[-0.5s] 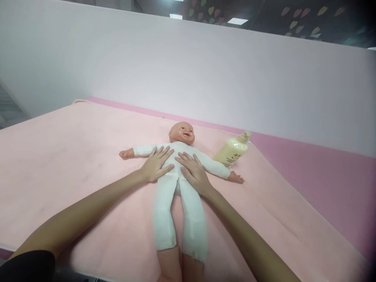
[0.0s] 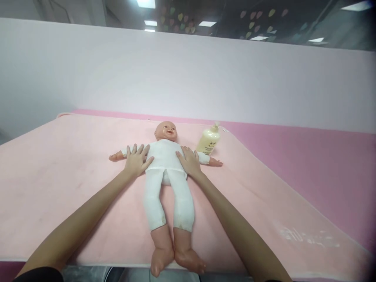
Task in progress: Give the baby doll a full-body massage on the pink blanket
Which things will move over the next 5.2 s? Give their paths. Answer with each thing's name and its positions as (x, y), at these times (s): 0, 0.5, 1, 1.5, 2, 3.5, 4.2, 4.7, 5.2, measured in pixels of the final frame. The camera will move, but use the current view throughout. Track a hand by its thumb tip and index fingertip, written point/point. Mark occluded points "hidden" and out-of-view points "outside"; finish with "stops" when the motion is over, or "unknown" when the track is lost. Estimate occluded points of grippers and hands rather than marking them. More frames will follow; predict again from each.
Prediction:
left hand: (153, 158)/(149, 146) (134, 159)/(133, 146) (124, 157)/(123, 148) (125, 157)/(123, 149) (124, 154)/(124, 149) (123, 152)/(125, 152) (124, 153)/(126, 150) (128, 157)/(126, 148) (129, 159)/(126, 147)
right hand: (178, 152)/(181, 147) (199, 162)/(200, 151) (202, 162)/(207, 156) stops

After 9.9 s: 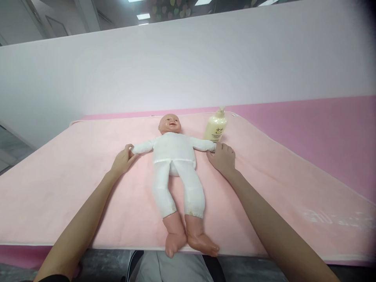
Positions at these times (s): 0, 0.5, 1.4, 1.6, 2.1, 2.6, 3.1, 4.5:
left hand: (138, 155)/(134, 148) (139, 156)/(133, 150) (139, 155)/(135, 153) (139, 156)/(135, 153) (139, 156)/(134, 151) (139, 156)/(134, 150) (131, 145)/(128, 142) (154, 147)/(162, 134)
right hand: (210, 151)/(217, 145) (210, 151)/(217, 145) (209, 151)/(217, 145) (209, 151)/(216, 145) (210, 151)/(216, 145) (210, 151)/(216, 146) (205, 146)/(213, 142) (202, 145)/(230, 134)

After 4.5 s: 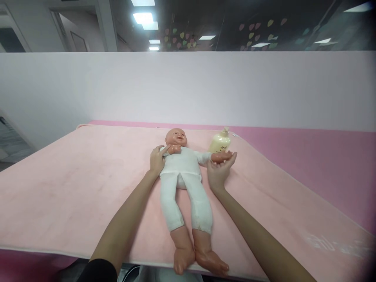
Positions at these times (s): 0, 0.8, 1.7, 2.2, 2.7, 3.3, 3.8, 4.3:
right hand: (208, 160)/(235, 153) (194, 159)/(190, 151) (195, 157)/(199, 154) unknown

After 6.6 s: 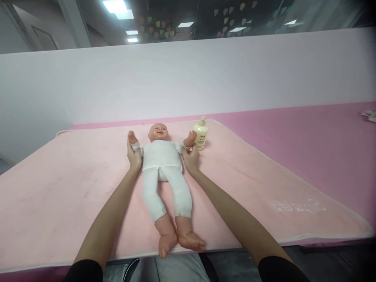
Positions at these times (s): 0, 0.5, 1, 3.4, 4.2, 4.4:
right hand: (184, 148)/(187, 142) (191, 144)/(197, 143) (180, 151)/(178, 142) (181, 150)/(183, 143) (192, 145)/(200, 144) (186, 147)/(190, 141)

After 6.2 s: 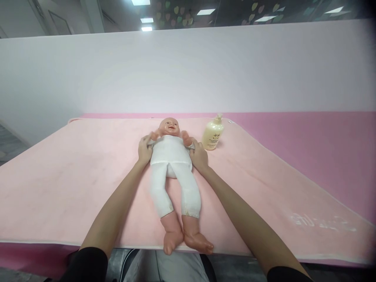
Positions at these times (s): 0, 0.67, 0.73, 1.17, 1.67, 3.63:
left hand: (150, 147)/(156, 134) (150, 143)/(145, 131) (149, 142)/(143, 132) (141, 140)/(126, 137) (150, 145)/(150, 132) (148, 142)/(138, 129)
right hand: (193, 148)/(191, 138) (192, 145)/(196, 139) (192, 144)/(197, 140) (203, 140)/(210, 137) (192, 148)/(191, 140) (197, 143)/(198, 141)

